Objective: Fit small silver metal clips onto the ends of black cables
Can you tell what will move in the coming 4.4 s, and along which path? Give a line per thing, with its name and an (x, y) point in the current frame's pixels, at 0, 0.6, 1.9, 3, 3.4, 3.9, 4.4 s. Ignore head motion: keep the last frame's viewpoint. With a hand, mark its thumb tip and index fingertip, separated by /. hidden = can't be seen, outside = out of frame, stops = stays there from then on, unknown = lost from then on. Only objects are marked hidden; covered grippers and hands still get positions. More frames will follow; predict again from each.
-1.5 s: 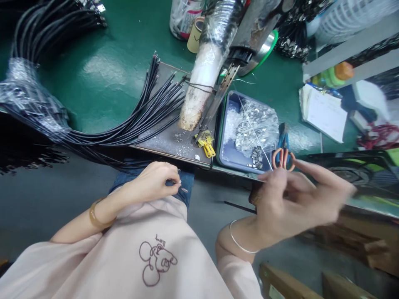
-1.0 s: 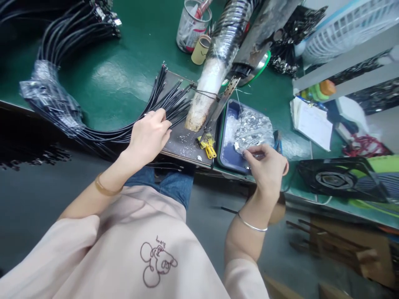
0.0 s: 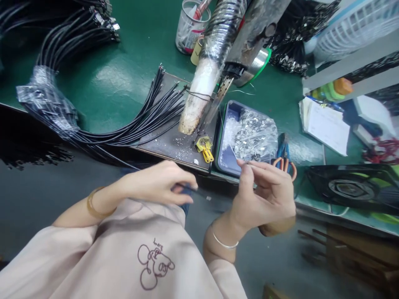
black cable: (128, 165) (131, 162) (131, 163) (139, 158) stops
small silver metal clip: (239, 162) (203, 158) (202, 153) (193, 150) stops
left hand: (188, 195)/(191, 195) (191, 162)/(188, 164) (192, 163)/(189, 162) (190, 151)/(191, 155) (192, 146)/(192, 151) stops
right hand: (243, 163)/(246, 167) (205, 163)/(204, 164) (206, 162)/(203, 160) (195, 157)/(193, 160) (196, 153)/(194, 156) stops

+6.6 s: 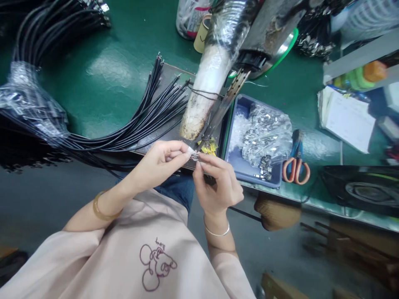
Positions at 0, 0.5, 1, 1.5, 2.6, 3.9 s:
black cable: (130, 170) (131, 180) (127, 180) (138, 172) (135, 174) (127, 175)
small silver metal clip: (196, 155) (206, 174) (196, 170) hidden (198, 167) (197, 167)
left hand: (195, 155)/(192, 165) (200, 173)/(199, 182) (191, 174)/(189, 186) (193, 197)/(195, 204) (194, 170)/(190, 173) (197, 171)/(191, 177)
right hand: (197, 163)/(196, 168) (212, 167)/(213, 173) (201, 173)/(199, 177) (244, 156)/(243, 158) (208, 167)/(199, 172) (230, 176)/(235, 173)

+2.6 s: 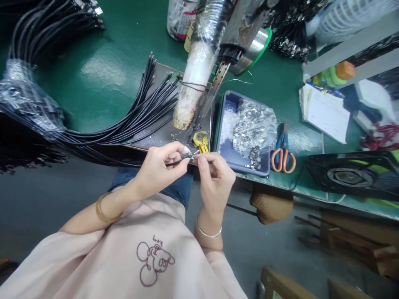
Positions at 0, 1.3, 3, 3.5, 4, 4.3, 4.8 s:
black cable: (131, 164) (123, 165) (139, 138) (116, 59) (188, 180) (136, 166) (126, 163)
thin solder wire: hidden hidden hidden (251, 147) (238, 108) (236, 107) hidden
small silver metal clip: hidden hidden hidden hidden hidden (242, 154) (237, 167)
left hand: (187, 159)/(183, 162) (189, 159)/(184, 165) (160, 131)/(159, 136) (109, 100)/(109, 94) (198, 193)/(203, 191) (203, 188)/(198, 194) (181, 147)/(172, 145)
right hand: (200, 156)/(192, 162) (219, 161)/(224, 158) (218, 160)/(221, 164) (252, 188)/(272, 181) (243, 153)/(246, 157) (241, 154)/(243, 156) (242, 162)/(249, 170)

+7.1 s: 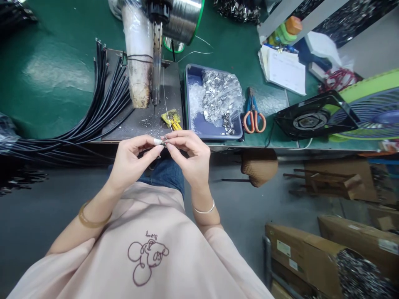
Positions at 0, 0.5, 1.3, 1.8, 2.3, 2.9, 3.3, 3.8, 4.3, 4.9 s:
black cable: (103, 159) (107, 157) (106, 162) (118, 167) (136, 162) (110, 172) (101, 170) (98, 165) (99, 163) (100, 161)
thin solder wire: (166, 106) (170, 105) (183, 98) (200, 102) (200, 96) (194, 102) (176, 107) hidden hidden hidden
small silver metal clip: (165, 143) (165, 148) (173, 138) (180, 147) (187, 138) (181, 144) (174, 146) (160, 140) (163, 132) (162, 130)
left hand: (167, 150)/(162, 149) (163, 152)/(165, 158) (169, 153)/(155, 152) (171, 156)/(159, 153) (177, 157)/(166, 152) (164, 157)/(163, 152) (172, 146)/(162, 146) (164, 142)/(158, 146) (157, 138)/(155, 141) (157, 135)/(157, 142)
right hand: (168, 144)/(164, 146) (171, 152)/(164, 156) (176, 145)/(168, 147) (184, 149)/(178, 158) (191, 142)/(183, 148) (185, 148)/(183, 156) (180, 149)/(179, 153) (165, 146)/(163, 148) (168, 140)/(168, 139) (167, 135)/(164, 137)

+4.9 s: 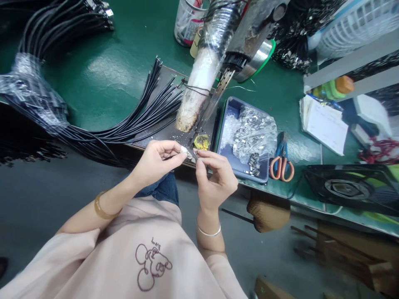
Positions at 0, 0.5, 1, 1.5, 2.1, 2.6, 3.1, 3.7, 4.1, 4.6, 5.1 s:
left hand: (189, 156)/(186, 162) (188, 164)/(190, 170) (188, 164)/(183, 167) (187, 162)/(186, 166) (189, 153)/(187, 156) (190, 147)/(189, 150) (190, 146)/(189, 147) (188, 149)/(188, 151) (188, 149)/(184, 154) (186, 162)/(184, 165) (187, 157)/(183, 159)
right hand: (198, 159)/(196, 161) (190, 163)/(186, 164) (200, 169)/(201, 170) (201, 166)/(200, 167) (192, 160)/(191, 164) (195, 153)/(194, 157) (194, 151)/(193, 155) (192, 155)/(192, 158) (192, 153)/(191, 155) (193, 158)/(191, 162) (193, 159)/(194, 163)

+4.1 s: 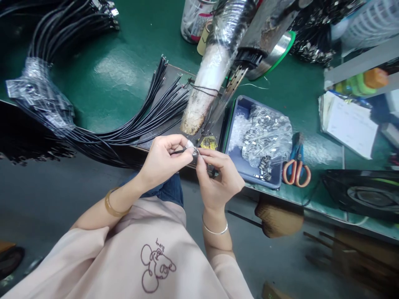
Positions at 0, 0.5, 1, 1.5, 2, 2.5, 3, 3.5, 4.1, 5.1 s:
small silver metal clip: (196, 152) (196, 162) (196, 158) (197, 151) (198, 149) (196, 153) (196, 158) (195, 155) (196, 147) (199, 163)
left hand: (194, 152)/(189, 157) (192, 166)/(190, 169) (193, 160)/(189, 163) (193, 154)/(192, 155) (195, 152)/(193, 152) (194, 155)/(190, 158) (195, 161)/(193, 164) (194, 158)/(192, 163) (190, 149)/(189, 158) (190, 167)/(194, 171)
right hand: (198, 156)/(197, 159) (199, 162)/(197, 166) (200, 163)/(200, 167) (199, 156)/(198, 159) (199, 155)/(197, 159) (196, 160)/(196, 162) (198, 159)/(196, 164) (196, 161)/(195, 165) (196, 155)/(194, 158) (205, 165)/(205, 169)

